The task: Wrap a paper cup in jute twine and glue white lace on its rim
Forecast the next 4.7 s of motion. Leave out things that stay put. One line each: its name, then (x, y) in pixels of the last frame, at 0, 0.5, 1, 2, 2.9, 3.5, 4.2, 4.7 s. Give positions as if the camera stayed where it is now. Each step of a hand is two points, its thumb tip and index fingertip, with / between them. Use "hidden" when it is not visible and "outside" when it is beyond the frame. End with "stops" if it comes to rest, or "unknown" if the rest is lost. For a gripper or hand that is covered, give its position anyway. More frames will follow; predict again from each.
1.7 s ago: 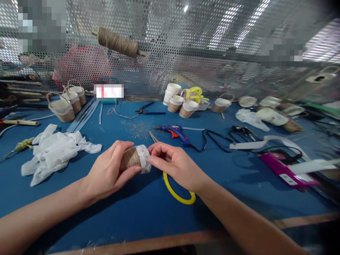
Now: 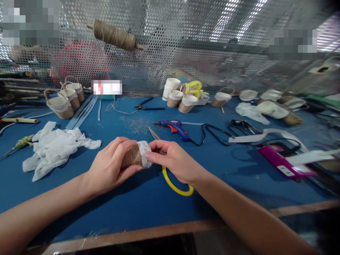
twine-wrapped paper cup with white lace rim: (135, 155) (132, 155) (133, 161) (139, 162) (135, 153) (136, 154) (126, 143) (132, 137)
left hand: (137, 164)/(137, 145) (143, 164)/(137, 143) (142, 158)/(140, 149) (143, 145)/(143, 147) (141, 149)/(129, 135) (137, 145)/(133, 140) (125, 128)/(126, 135) (133, 122)/(135, 131)
right hand: (143, 155)/(147, 155) (143, 164)/(150, 165) (144, 160)/(147, 163) (143, 149)/(152, 158) (150, 149)/(149, 155) (149, 149)/(149, 154) (155, 137)/(157, 146) (150, 159)/(148, 162)

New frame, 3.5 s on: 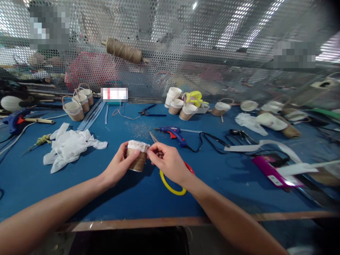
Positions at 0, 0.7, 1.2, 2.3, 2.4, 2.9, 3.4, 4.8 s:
twine-wrapped paper cup with white lace rim: (138, 156) (129, 145) (135, 140) (134, 146) (135, 146) (135, 147) (133, 142) (133, 138)
blue hot glue gun: (173, 133) (173, 133) (173, 133) (173, 133) (173, 133) (171, 130) (174, 129) (166, 144)
left hand: (139, 148)/(136, 143) (130, 133)/(130, 138) (137, 128)/(138, 136) (142, 142)/(140, 139) (143, 144)/(140, 139) (141, 147)/(137, 140) (138, 146)/(134, 135) (137, 140)/(129, 130)
right hand: (149, 152)/(149, 157) (155, 142)/(157, 150) (149, 161)/(148, 164) (142, 147)/(145, 150) (143, 147)/(145, 149) (167, 130)/(165, 129) (173, 133)/(176, 130) (158, 146)/(156, 146)

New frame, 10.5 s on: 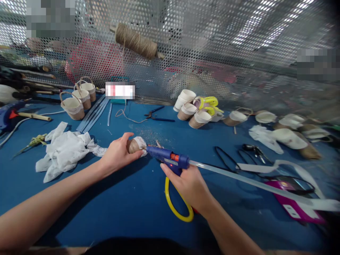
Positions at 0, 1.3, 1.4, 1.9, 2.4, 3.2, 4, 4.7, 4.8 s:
twine-wrapped paper cup with white lace rim: (137, 147) (141, 151) (141, 152) (143, 155) (145, 156) (144, 156) (146, 155) (144, 158) (144, 159)
blue hot glue gun: (169, 158) (180, 137) (179, 139) (180, 142) stops
left hand: (142, 151)/(134, 135) (147, 153)/(140, 140) (147, 155)/(139, 140) (150, 158)/(142, 141) (154, 165)/(145, 143) (151, 161)/(145, 144) (150, 163)/(147, 142) (145, 172)/(142, 143) (145, 174)/(143, 144)
right hand: (162, 163)/(161, 161) (178, 140)/(181, 149) (178, 140)/(183, 149) (157, 165)/(152, 159) (154, 160)/(155, 161) (156, 160)/(155, 164) (176, 148)/(174, 151) (161, 157)/(163, 159) (162, 156)/(164, 161)

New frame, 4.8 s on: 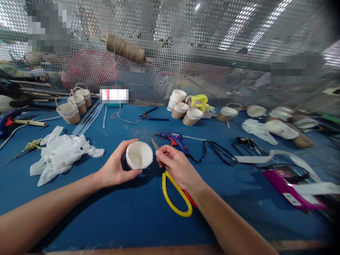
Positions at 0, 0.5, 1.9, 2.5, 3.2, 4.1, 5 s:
blue hot glue gun: (174, 139) (174, 139) (174, 138) (174, 129) (176, 153) stops
left hand: (141, 170)/(137, 141) (143, 162)/(136, 145) (144, 162)/(137, 143) (140, 165)/(136, 144) (137, 170)/(138, 150) stops
right hand: (155, 151)/(158, 156) (148, 161)/(144, 150) (174, 137)/(175, 137) (177, 139)/(175, 137) (166, 161)/(167, 165) (165, 165)/(164, 167) (171, 165)/(164, 163)

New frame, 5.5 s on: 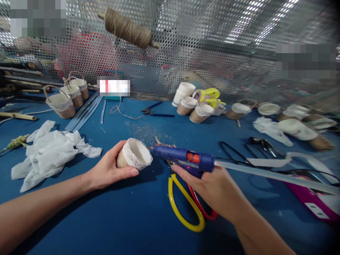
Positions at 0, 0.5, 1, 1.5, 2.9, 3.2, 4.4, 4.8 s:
twine-wrapped paper cup with white lace rim: (134, 156) (132, 154) (132, 153) (136, 161) (134, 160) (134, 162) (136, 159) (137, 163)
blue hot glue gun: (185, 159) (187, 159) (190, 160) (187, 146) (179, 154) (184, 150) (183, 155) (181, 156)
left hand: (138, 171)/(137, 146) (138, 168)/(134, 143) (137, 168)/(132, 142) (132, 174)/(140, 149) (137, 174)/(140, 155) (135, 177)/(140, 157) (137, 175)/(140, 151) (138, 180)/(143, 155)
right hand: (182, 171)/(171, 166) (185, 171)/(172, 166) (179, 170)/(177, 177) (176, 155)/(175, 167) (169, 163)/(174, 176) (174, 160)/(174, 172) (171, 164)/(173, 173) (171, 165)/(174, 175)

